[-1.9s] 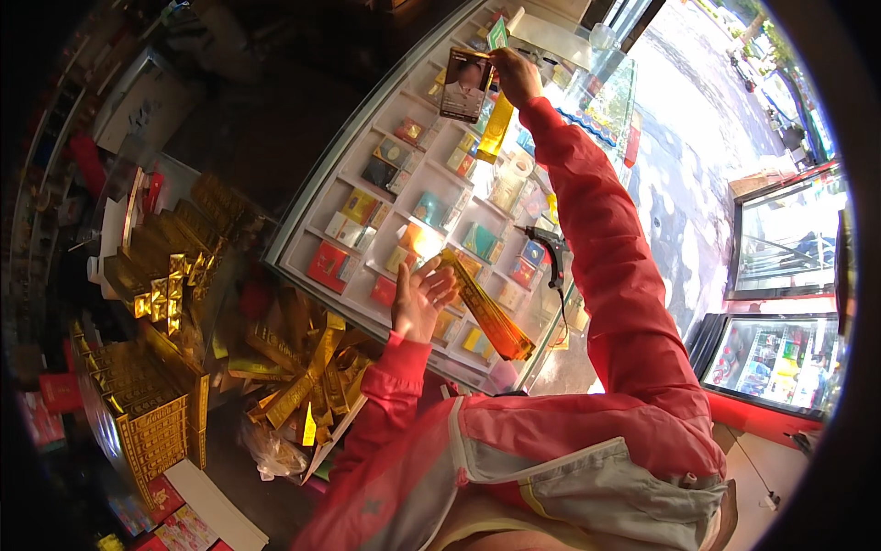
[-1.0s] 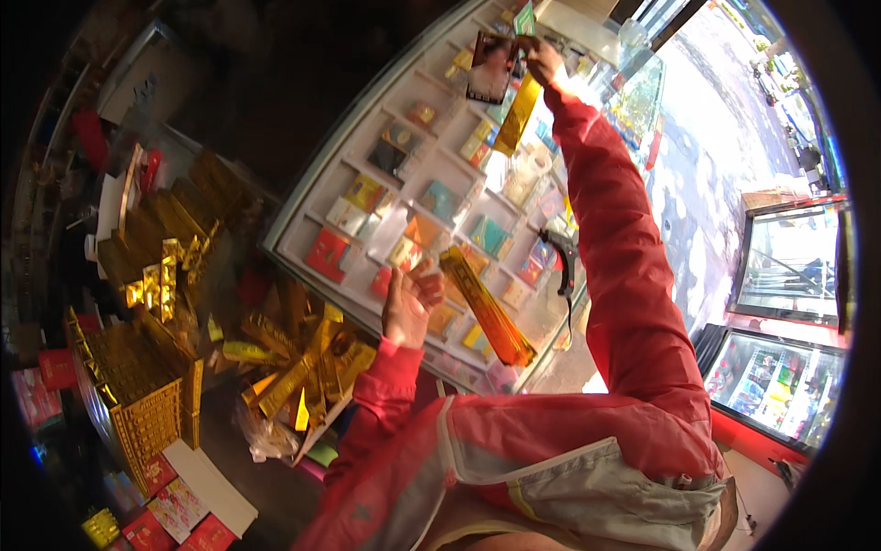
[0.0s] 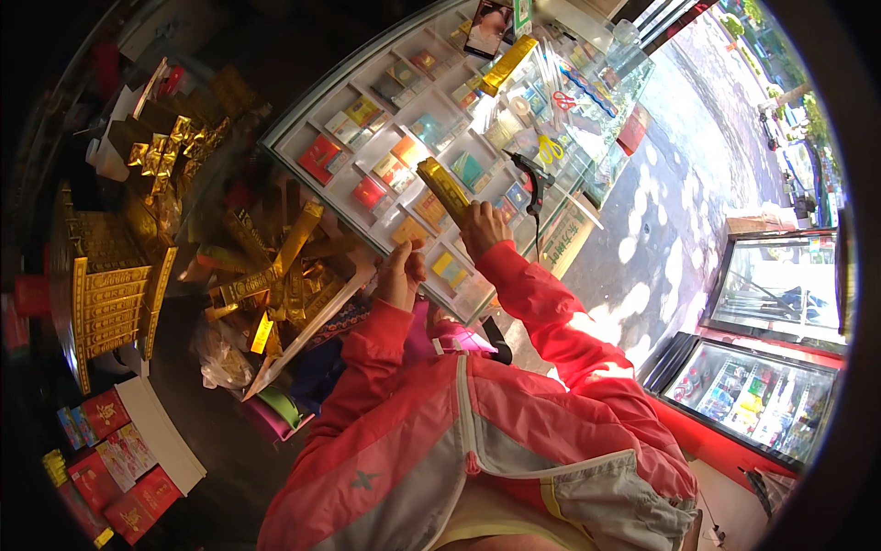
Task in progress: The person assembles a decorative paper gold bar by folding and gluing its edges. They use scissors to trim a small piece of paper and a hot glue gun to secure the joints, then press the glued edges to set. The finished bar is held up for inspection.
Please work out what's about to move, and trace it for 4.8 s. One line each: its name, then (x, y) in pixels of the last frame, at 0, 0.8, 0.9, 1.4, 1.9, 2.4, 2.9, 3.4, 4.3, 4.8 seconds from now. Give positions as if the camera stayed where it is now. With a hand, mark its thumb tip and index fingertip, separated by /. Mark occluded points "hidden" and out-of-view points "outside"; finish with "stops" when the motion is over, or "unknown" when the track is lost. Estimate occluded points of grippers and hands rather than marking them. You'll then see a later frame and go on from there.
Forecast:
stack of flat gold paper strips: (457, 204) (455, 210) (450, 205) (493, 112) (442, 74) stops
single gold paper strip with brown back: hidden hidden hidden hidden hidden hidden (450, 53) (380, 150) (379, 207) (401, 215)
left hand: (403, 242)/(419, 243) (412, 273)/(427, 271) (412, 267)/(427, 265) (388, 239)/(401, 239) (348, 241)/(364, 241) (366, 227)/(379, 230) (354, 214)/(371, 214) (378, 158)/(387, 174) (371, 197)/(369, 202) (399, 215)/(405, 223)
right hand: (471, 229)/(473, 213) (458, 237)/(470, 218) (457, 239)/(468, 216) (482, 125)/(496, 118) (442, 86)/(453, 79) (447, 98)/(462, 94) (457, 74)/(472, 78) (422, 198)/(407, 227) (501, 96)/(502, 76) (404, 185)/(394, 175)

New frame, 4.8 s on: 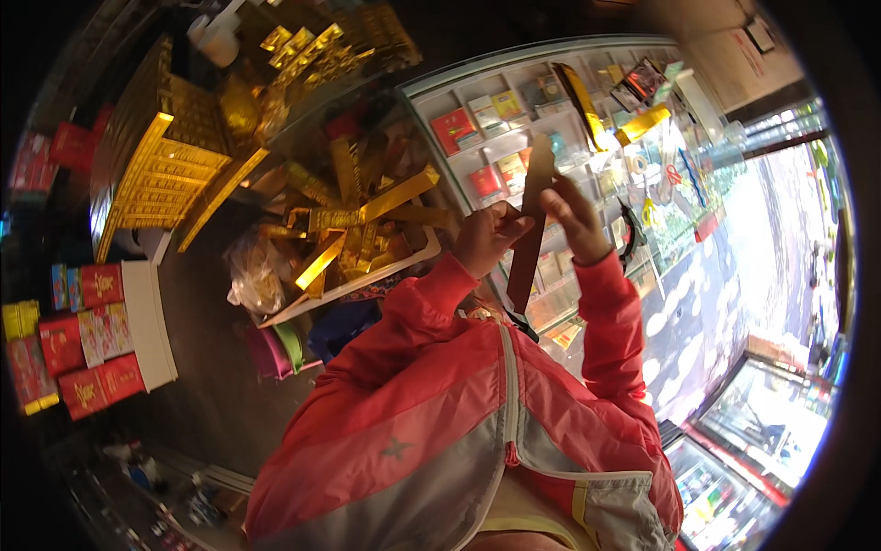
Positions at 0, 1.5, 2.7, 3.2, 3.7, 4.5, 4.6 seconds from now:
single gold paper strip with brown back: (530, 220) (524, 229) hidden (627, 186) (613, 262) (584, 255) (585, 253)
star-shaped cluster of paper gold bars: (357, 218) (359, 183) (497, 188) (470, 181) stops
left hand: (528, 220)/(524, 228) (251, 224)/(267, 210) (358, 177)/(414, 176) (417, 174)/(464, 167) (421, 183)/(467, 175) (437, 178)/(479, 169) (438, 178)/(480, 169)
right hand: (551, 197)/(540, 182) (523, 208)/(508, 193) (570, 212)/(582, 180) (651, 193)/(621, 183) (631, 242)/(620, 220) (587, 242)/(595, 219) (585, 245)/(595, 217)

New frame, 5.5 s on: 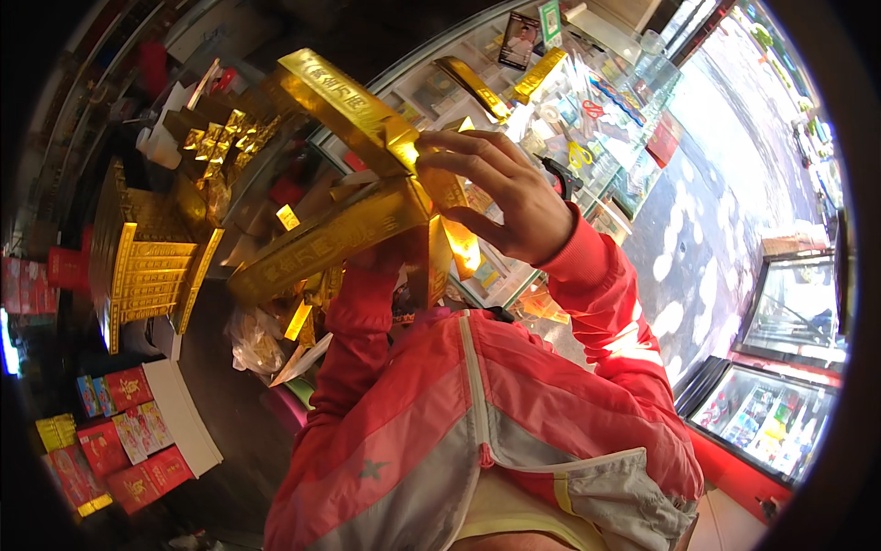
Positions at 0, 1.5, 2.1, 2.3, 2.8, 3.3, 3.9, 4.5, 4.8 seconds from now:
single gold paper strip with brown back: (446, 200) (470, 201) (464, 213) (461, 210) (450, 204) stops
left hand: (353, 201)/(379, 176) (346, 201)/(379, 173) (344, 195)/(375, 166) (349, 196)/(379, 168) (366, 193)/(389, 169) (370, 193)/(391, 171) (369, 197)/(388, 172) stops
right hand: (451, 212)/(426, 160) (439, 210)/(433, 151) (466, 193)/(434, 149) (458, 192)/(432, 146) (455, 191)/(432, 143) (453, 193)/(429, 146) (448, 204)/(428, 153) (454, 212)/(426, 154) unknown

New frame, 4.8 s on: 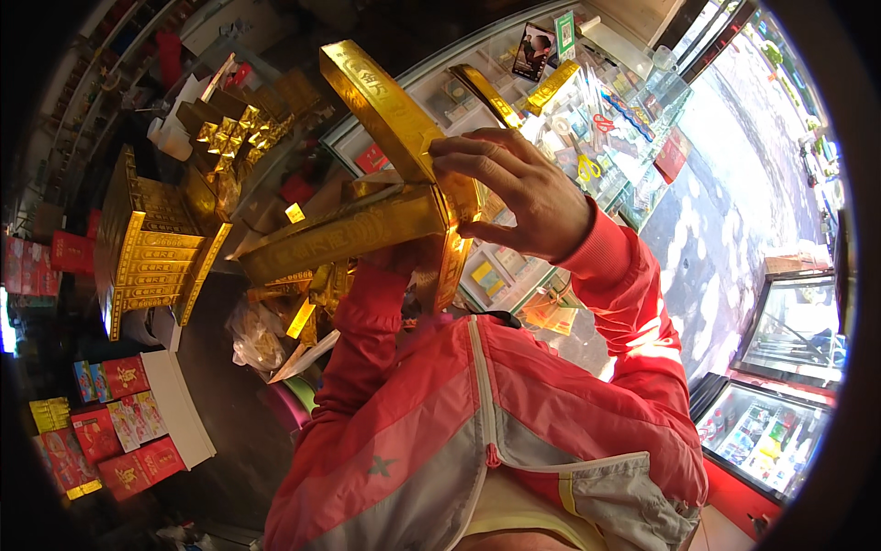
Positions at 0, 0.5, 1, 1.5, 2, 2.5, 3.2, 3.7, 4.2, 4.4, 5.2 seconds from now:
single gold paper strip with brown back: (457, 210) (457, 205) (458, 193) (459, 194) (460, 192) (456, 194) (465, 210) (502, 216) (531, 232) (531, 230) (540, 230)
star-shaped cluster of paper gold bars: (409, 190) (402, 181) (404, 173) (406, 175) (404, 176) (405, 173) (395, 172) (398, 135) (414, 121) (411, 120) (411, 128)
left hand: (376, 203)/(401, 181) (387, 189)/(408, 171) (382, 181)/(416, 169) (387, 185)/(410, 175) (391, 186)/(409, 171) (384, 182)/(400, 165) (380, 173)/(396, 159) (375, 133)/(385, 128) (421, 130)/(406, 112) (423, 139)/(401, 114) (398, 161)/(379, 143)

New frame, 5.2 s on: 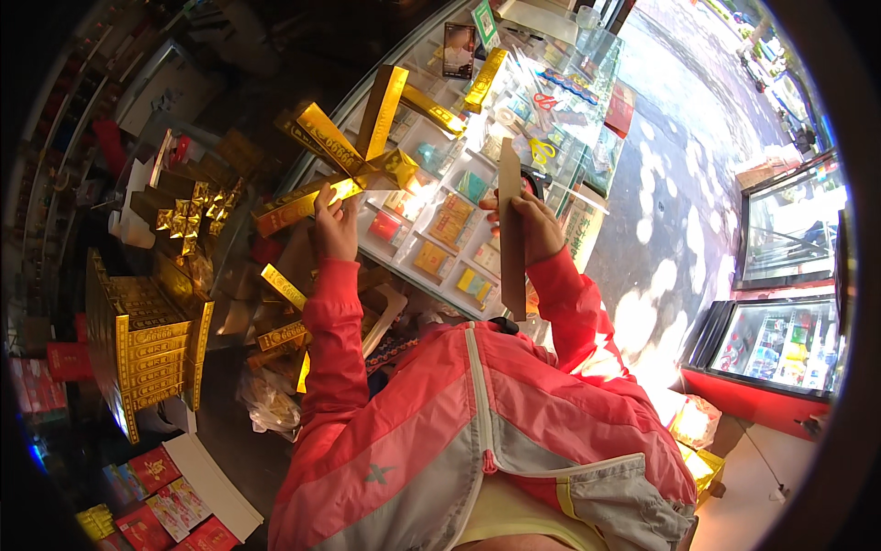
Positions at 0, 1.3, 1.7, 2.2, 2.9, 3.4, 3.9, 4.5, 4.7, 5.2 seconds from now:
single gold paper strip with brown back: (511, 227) (445, 200) (457, 194) (444, 206) (442, 211) (448, 206) (448, 206) (449, 209) (467, 216) (444, 217)
left hand: (355, 198)/(332, 184) (427, 169)/(445, 155) (408, 167)/(450, 146) (422, 169)/(430, 149) (420, 175)/(437, 159) (427, 167)/(442, 149) (429, 167)/(446, 152) (414, 168)/(433, 156) (446, 182)/(461, 168) (415, 176)/(426, 161)
right hand: (516, 201)/(494, 191) (477, 241)/(466, 238) (472, 212)/(472, 231) (470, 252)/(464, 242) (465, 256)/(459, 257) (469, 255)/(458, 254) (471, 251)/(460, 256) (464, 239)/(463, 227) (461, 230)/(460, 214) (458, 244)/(459, 251)

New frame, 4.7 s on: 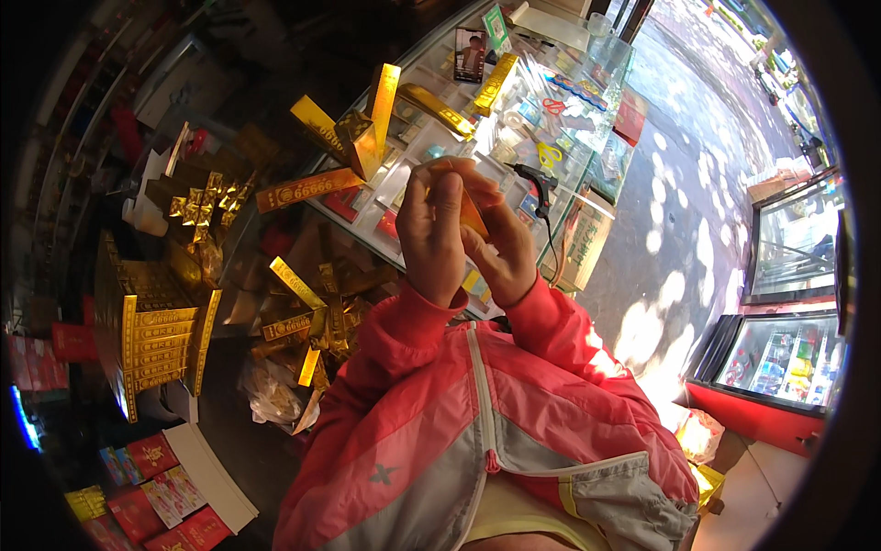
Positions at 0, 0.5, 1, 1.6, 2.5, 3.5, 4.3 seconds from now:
single gold paper strip with brown back: (465, 209) (444, 211) (434, 221) (473, 234) (464, 213) (439, 193) (448, 204)
yellow-handled scissors: (546, 152) (546, 152) (546, 152) (546, 152) (546, 152) (556, 140) (491, 175)
left hand: (443, 174)/(459, 162) (415, 169)/(427, 156) (394, 184)/(403, 170) (467, 234)/(455, 233) (469, 206)/(468, 211) (460, 192)/(447, 180) (470, 217)/(449, 186)
right hand: (460, 224)/(460, 209) (458, 239)/(459, 246) (462, 239)/(455, 251) (491, 236)/(493, 233) (547, 164)/(555, 159) (557, 156)/(564, 150) (542, 199)/(502, 249)

